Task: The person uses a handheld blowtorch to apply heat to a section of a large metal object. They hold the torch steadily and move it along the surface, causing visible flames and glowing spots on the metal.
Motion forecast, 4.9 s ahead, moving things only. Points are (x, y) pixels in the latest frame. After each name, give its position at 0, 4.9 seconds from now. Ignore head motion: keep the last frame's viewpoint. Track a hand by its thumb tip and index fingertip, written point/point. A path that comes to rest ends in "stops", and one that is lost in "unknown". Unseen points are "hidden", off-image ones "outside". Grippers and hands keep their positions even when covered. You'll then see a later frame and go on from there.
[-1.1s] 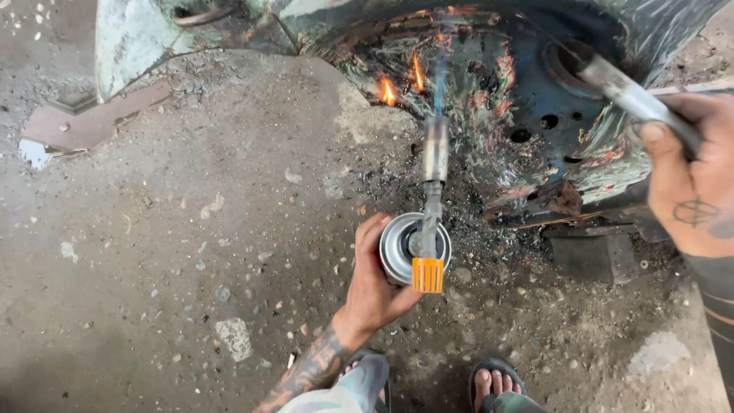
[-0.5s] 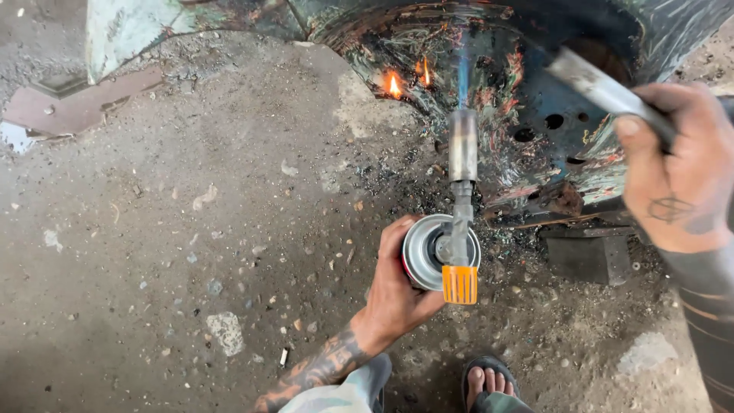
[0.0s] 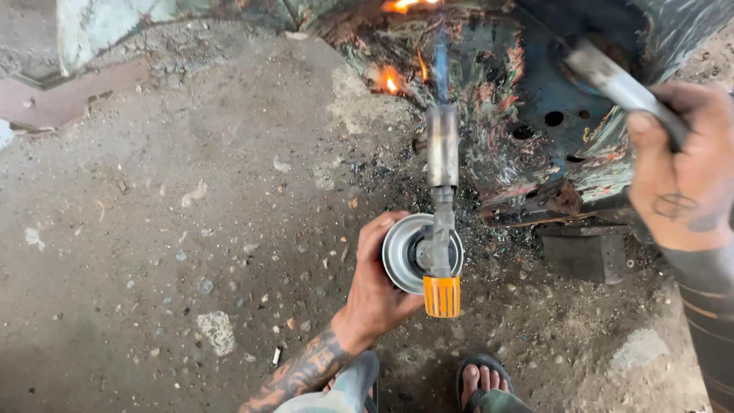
gas canister blowtorch with orange knob: (437, 231) (396, 215)
scraper with silver handle and dark blade: (596, 70) (554, 64)
left hand: (443, 286)/(393, 226) (393, 268)/(344, 211)
right hand: (631, 113)/(654, 93) (616, 188)/(621, 95)

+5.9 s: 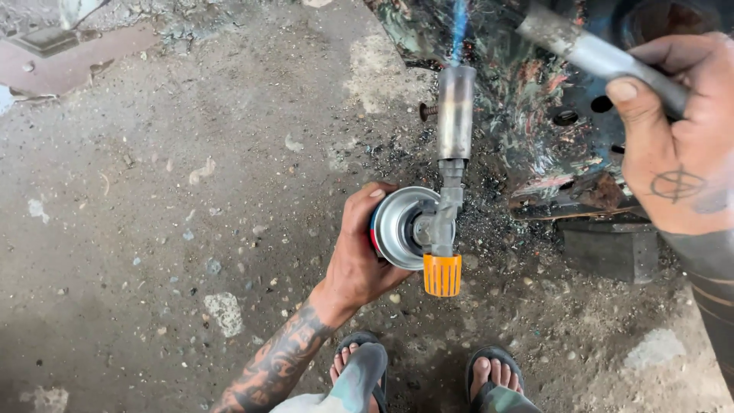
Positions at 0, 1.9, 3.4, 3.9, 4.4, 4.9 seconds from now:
gas canister blowtorch with orange knob: (439, 206) (450, 218) (437, 207) (444, 209) (461, 211) (464, 199)
scraper with silver handle and dark blade: (567, 41) (615, 33) hidden hidden hidden (613, 74)
left hand: (425, 258)/(382, 197) (428, 268)/(392, 204) (426, 258)/(386, 195) (430, 257)/(389, 196) (438, 266)/(406, 197) (444, 262)/(415, 187)
right hand: (619, 79)/(649, 50) (637, 64)/(661, 43) unknown

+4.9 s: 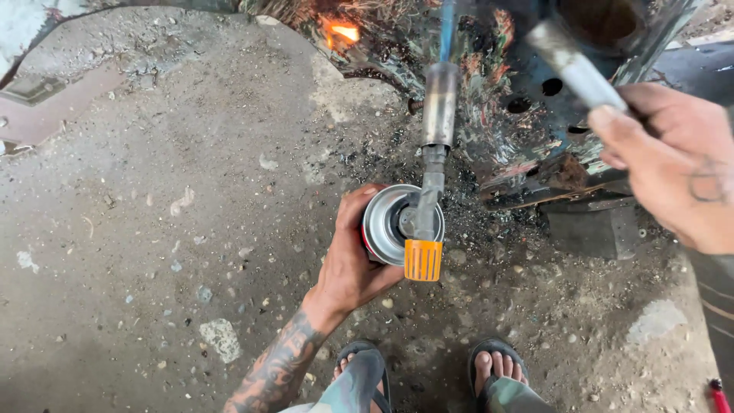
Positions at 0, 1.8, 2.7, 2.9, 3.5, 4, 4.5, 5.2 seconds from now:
gas canister blowtorch with orange knob: (424, 203) (428, 208) (421, 213) (415, 213) (413, 217) (474, 220) (454, 216) (463, 215)
scraper with silver handle and dark blade: (561, 56) (673, 27) (640, 36) (566, 38) (601, 45) (637, 59) (678, 67) (688, 76)
left hand: (415, 269)/(374, 199) (416, 283)/(371, 202) (411, 292)/(367, 208) (410, 293)/(366, 208) (408, 291)/(366, 211) (456, 289)/(421, 209) (446, 284)/(410, 206) (451, 279)/(416, 203)
right hand: (600, 107)/(600, 112) (698, 97)/(701, 69) (685, 98)/(688, 72) (644, 97)/(644, 85) (633, 98)/(652, 80) (696, 119)/(709, 95) (710, 122)/outside (710, 128)/(724, 115)

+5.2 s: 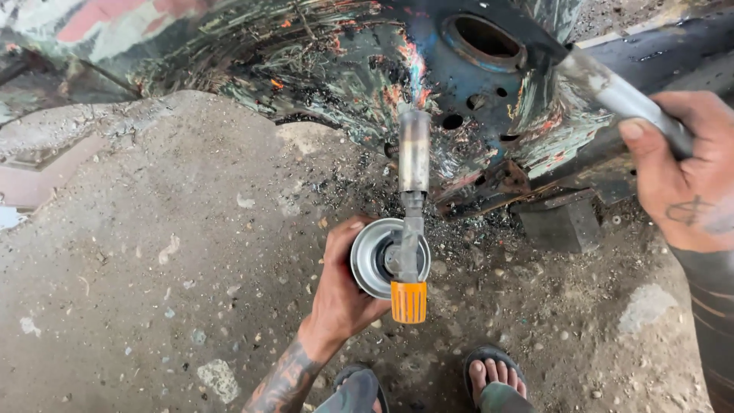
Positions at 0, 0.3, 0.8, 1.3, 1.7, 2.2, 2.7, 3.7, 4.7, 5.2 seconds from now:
gas canister blowtorch with orange knob: (407, 234) (410, 233) (402, 222) (402, 229) (397, 223) (400, 223) (399, 230) (394, 228) (393, 223) (385, 226)
scraper with silver handle and dark blade: (589, 76) (567, 80) (500, 88) (528, 94) (509, 110) (472, 99) (510, 91) (516, 81) (474, 76) (522, 74)
left hand: (407, 298)/(359, 230) (413, 292)/(363, 227) (408, 279)/(362, 223) (404, 289)/(356, 226) (402, 280)/(355, 222) (402, 284)/(356, 222) (399, 287)/(353, 224) (394, 283)/(347, 224) (400, 285)/(355, 224) (393, 287)/(348, 229)
right hand: (617, 121)/(632, 106) (599, 120)/(623, 108) (544, 139)/(564, 125) (554, 150)/(566, 137) (532, 165)/(536, 159) (508, 155)/(515, 144) (535, 147)/(544, 134) (552, 119)/(570, 108) (531, 111)/(548, 103) (566, 103)/(582, 93)

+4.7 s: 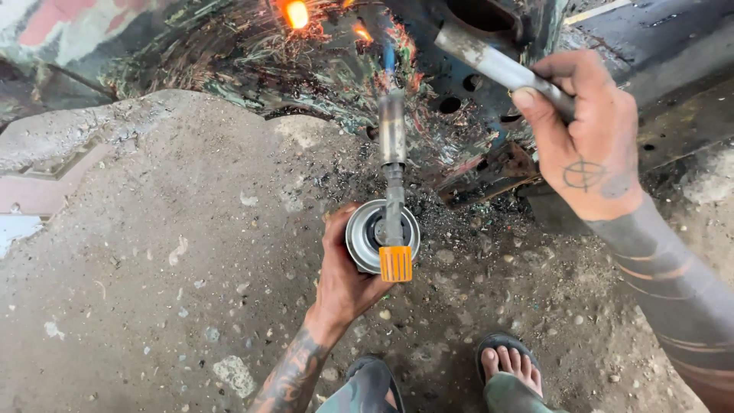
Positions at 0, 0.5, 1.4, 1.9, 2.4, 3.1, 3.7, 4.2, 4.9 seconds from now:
gas canister blowtorch with orange knob: (392, 212) (384, 216) (377, 215) (369, 228) (379, 235) (363, 236) (401, 221) (395, 221) (386, 236)
scraper with silver handle and dark blade: (471, 52) (523, 46) (453, 46) (488, 46) (413, 62) (444, 70) (514, 67) (514, 61) (487, 47)
left hand: (403, 275)/(353, 215) (396, 278)/(347, 221) (394, 278)/(341, 221) (386, 283)/(332, 230) (390, 295)/(339, 237) (380, 294)/(324, 239) (403, 281)/(357, 220) (403, 283)/(353, 224) (396, 290)/(344, 233)
right hand: (533, 86)/(551, 76) (572, 75)/(589, 63) (519, 73)/(535, 64) (544, 68)/(555, 48) (474, 87)/(481, 56) (503, 90)/(504, 74) (555, 123)/(566, 90) (556, 127)/(571, 86) (552, 108)/(568, 54)

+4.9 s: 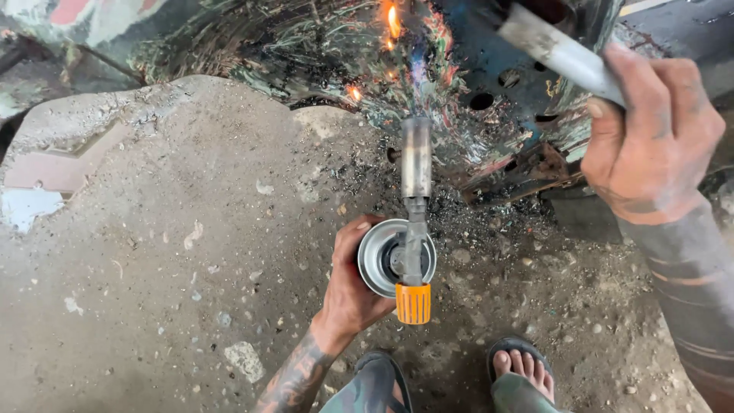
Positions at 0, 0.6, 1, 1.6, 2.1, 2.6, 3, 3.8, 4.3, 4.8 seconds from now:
gas canister blowtorch with orange knob: (411, 234) (399, 220) (402, 210) (404, 217) (433, 261) (482, 284) (493, 284) (469, 269) (462, 260) (462, 269)
scraper with silver handle and dark blade: (534, 37) (567, 39) (519, 37) (550, 41) (580, 48) (542, 40) (540, 44) (592, 41) (561, 44) (560, 44)
left hand: (418, 289)/(368, 229) (412, 273)/(359, 218) (415, 260)/(361, 210) (416, 264)/(358, 210) (449, 319)/(386, 253) (482, 337)/(424, 275) (493, 342)/(435, 275) (484, 323)/(420, 266) (475, 316)/(407, 261) (470, 320)/(406, 264)
right hand: (602, 107)/(626, 47) (620, 103)/(643, 51) (595, 105)/(618, 47) (606, 107)/(630, 53) (625, 110)/(651, 61) (604, 104)/(629, 53) (606, 108)/(629, 60) (637, 111)/(658, 57) (630, 116)/(646, 65) (619, 105)/(629, 60)

